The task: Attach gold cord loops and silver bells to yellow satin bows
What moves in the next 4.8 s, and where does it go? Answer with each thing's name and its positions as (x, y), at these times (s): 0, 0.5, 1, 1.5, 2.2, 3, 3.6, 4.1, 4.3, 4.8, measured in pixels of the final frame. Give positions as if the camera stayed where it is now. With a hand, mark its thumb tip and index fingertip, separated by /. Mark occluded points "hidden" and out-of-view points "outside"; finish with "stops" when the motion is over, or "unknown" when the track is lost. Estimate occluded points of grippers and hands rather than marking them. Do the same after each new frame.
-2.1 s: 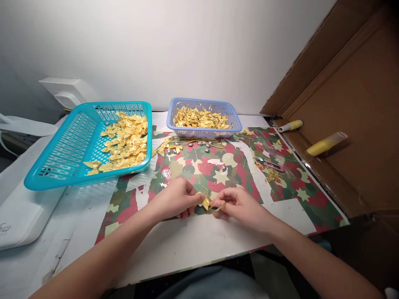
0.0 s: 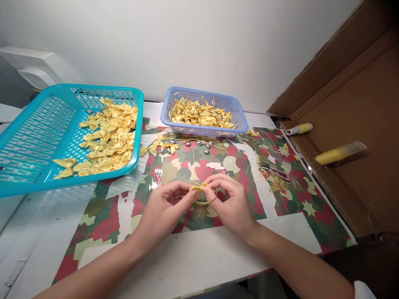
yellow satin bow with silver bell: (199, 189) (200, 187) (202, 186) (199, 187) (199, 185) (196, 190) (193, 182) stops
gold cord loop: (203, 197) (204, 195) (201, 188) (202, 193) (201, 193) (195, 191) (189, 184) hidden hidden hidden
needle with yellow thread: hidden hidden hidden hidden hidden hidden (224, 194) (212, 203) (219, 205) (235, 209)
left hand: (202, 190)/(198, 196) (194, 194)/(198, 196) (196, 190)/(197, 192) (197, 186)/(195, 191) (206, 196)/(199, 191) (198, 195)/(196, 201) (195, 185)/(190, 189) (185, 186)/(188, 190) (185, 186)/(189, 191) (184, 188)/(188, 194)
right hand: (206, 187)/(205, 196) (207, 187)/(205, 195) (206, 190)/(207, 195) (207, 187)/(206, 194) (205, 187)/(204, 193) (203, 188)/(202, 195) (228, 204)/(225, 210) (216, 214)/(217, 223) (230, 194)/(232, 206) (249, 229)/(254, 227)

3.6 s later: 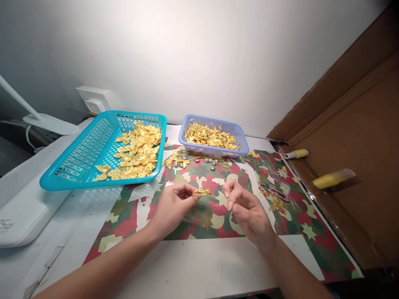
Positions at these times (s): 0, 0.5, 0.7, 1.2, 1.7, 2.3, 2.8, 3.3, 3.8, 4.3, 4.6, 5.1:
yellow satin bow with silver bell: (202, 192) (201, 193) (202, 190) (203, 190) (194, 181) (196, 181) (194, 181) (199, 185) (190, 177) (190, 181) (196, 195) (214, 229)
gold cord loop: (198, 194) hidden hidden hidden (189, 185) (194, 187) (191, 190) (194, 187) (178, 181) (178, 184) (182, 198) (204, 234)
needle with yellow thread: (228, 200) (219, 207) (224, 208) (236, 213) (250, 206) (243, 241) (232, 214) (264, 204) (228, 191) (236, 183) (225, 185) (212, 167)
left hand: (203, 195)/(199, 198) (196, 195)/(197, 199) (196, 194)/(199, 199) (195, 196)/(198, 201) (193, 183)/(190, 188) (195, 182)/(190, 187) (190, 184)/(188, 188) (199, 185)/(190, 190) (191, 179)/(187, 182) (193, 185)/(180, 187) (197, 196)/(184, 197) (213, 231)/(203, 228)
right hand: (231, 206)/(228, 214) (222, 214)/(222, 224) (233, 200)/(234, 212) (246, 225)/(252, 231) (268, 206)/(257, 213) (243, 240)/(234, 251) (231, 222)/(225, 233) (259, 212)/(255, 225) (227, 193)/(223, 200) (240, 181)/(235, 183) (227, 182)/(223, 186) (210, 166)/(208, 171)

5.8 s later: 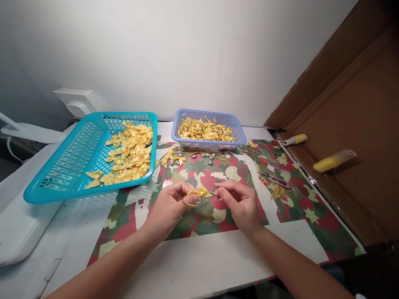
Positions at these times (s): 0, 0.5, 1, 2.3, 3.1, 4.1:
yellow satin bow with silver bell: (201, 193) (201, 192) (202, 194) (205, 202) (200, 195) (201, 198)
gold cord loop: (195, 199) (189, 198) (196, 206) (206, 216) (192, 192) (191, 199)
needle with yellow thread: (213, 194) (210, 196) hidden hidden (211, 200) (211, 204)
left hand: (201, 195)/(190, 201) (200, 192)/(187, 201) (199, 196)/(193, 203) (208, 206)/(203, 213) (201, 196)/(192, 199) (201, 198)/(189, 204)
right hand: (219, 190)/(213, 190) (218, 197)/(214, 202) (230, 202)/(231, 207) (212, 204)/(227, 204) (217, 201)/(229, 215) (217, 208)/(231, 218)

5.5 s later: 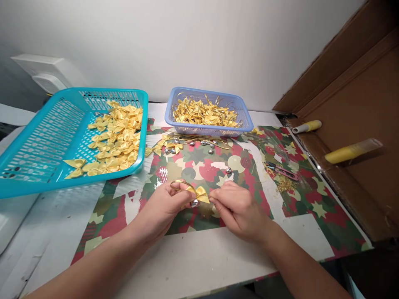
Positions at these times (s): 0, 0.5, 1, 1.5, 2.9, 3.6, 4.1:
yellow satin bow with silver bell: (199, 195) (201, 198) (198, 194) (194, 186) (198, 184) (192, 179) (194, 182)
gold cord loop: (182, 186) (185, 190) (181, 189) (180, 184) (191, 188) (187, 187) (188, 189)
needle with yellow thread: hidden hidden hidden hidden hidden (204, 205) (210, 195)
left hand: (197, 195)/(186, 200) (196, 200)/(186, 203) (197, 196)/(187, 199) (194, 185)/(183, 191) (198, 186)/(189, 192) (195, 181)/(185, 186) (195, 183)/(186, 188)
right hand: (215, 199)/(216, 213) (222, 199)/(221, 214) (207, 197)/(212, 211) (208, 195)/(210, 207) (236, 182)/(230, 184) (216, 207)/(209, 216) (219, 191)/(214, 197)

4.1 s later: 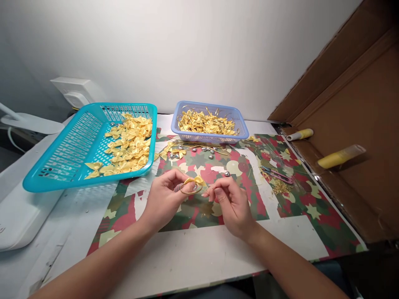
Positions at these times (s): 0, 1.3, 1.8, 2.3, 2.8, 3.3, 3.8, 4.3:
yellow satin bow with silver bell: (196, 182) (191, 178) (191, 176) (194, 179) (200, 183) (203, 189) stops
gold cord loop: (191, 188) (186, 182) (186, 179) (189, 180) (189, 177) hidden hidden hidden
needle with yellow thread: (209, 192) (209, 200) (266, 199) (366, 187) (242, 195) hidden hidden hidden
left hand: (197, 182)/(188, 187) (194, 178)/(184, 185) (193, 176)/(184, 181) (195, 180)/(186, 184) (199, 183)/(192, 182) (206, 192)/(203, 187) (204, 188)/(204, 187) (203, 190)/(204, 188)
right hand: (217, 189)/(213, 194) (216, 195)/(210, 202) (272, 194)/(266, 200) (331, 188)/(337, 195) (255, 188)/(248, 187) (210, 195)/(211, 204) (212, 197)/(215, 207) (209, 199)/(214, 209)

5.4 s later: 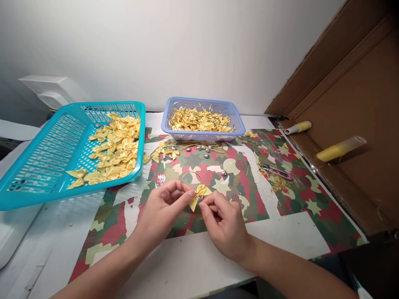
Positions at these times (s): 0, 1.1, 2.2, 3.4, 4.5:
right hand: (204, 206)/(207, 217) (204, 205)/(211, 216) (203, 201)/(210, 213) (202, 198)/(204, 208) (207, 193)/(203, 195)

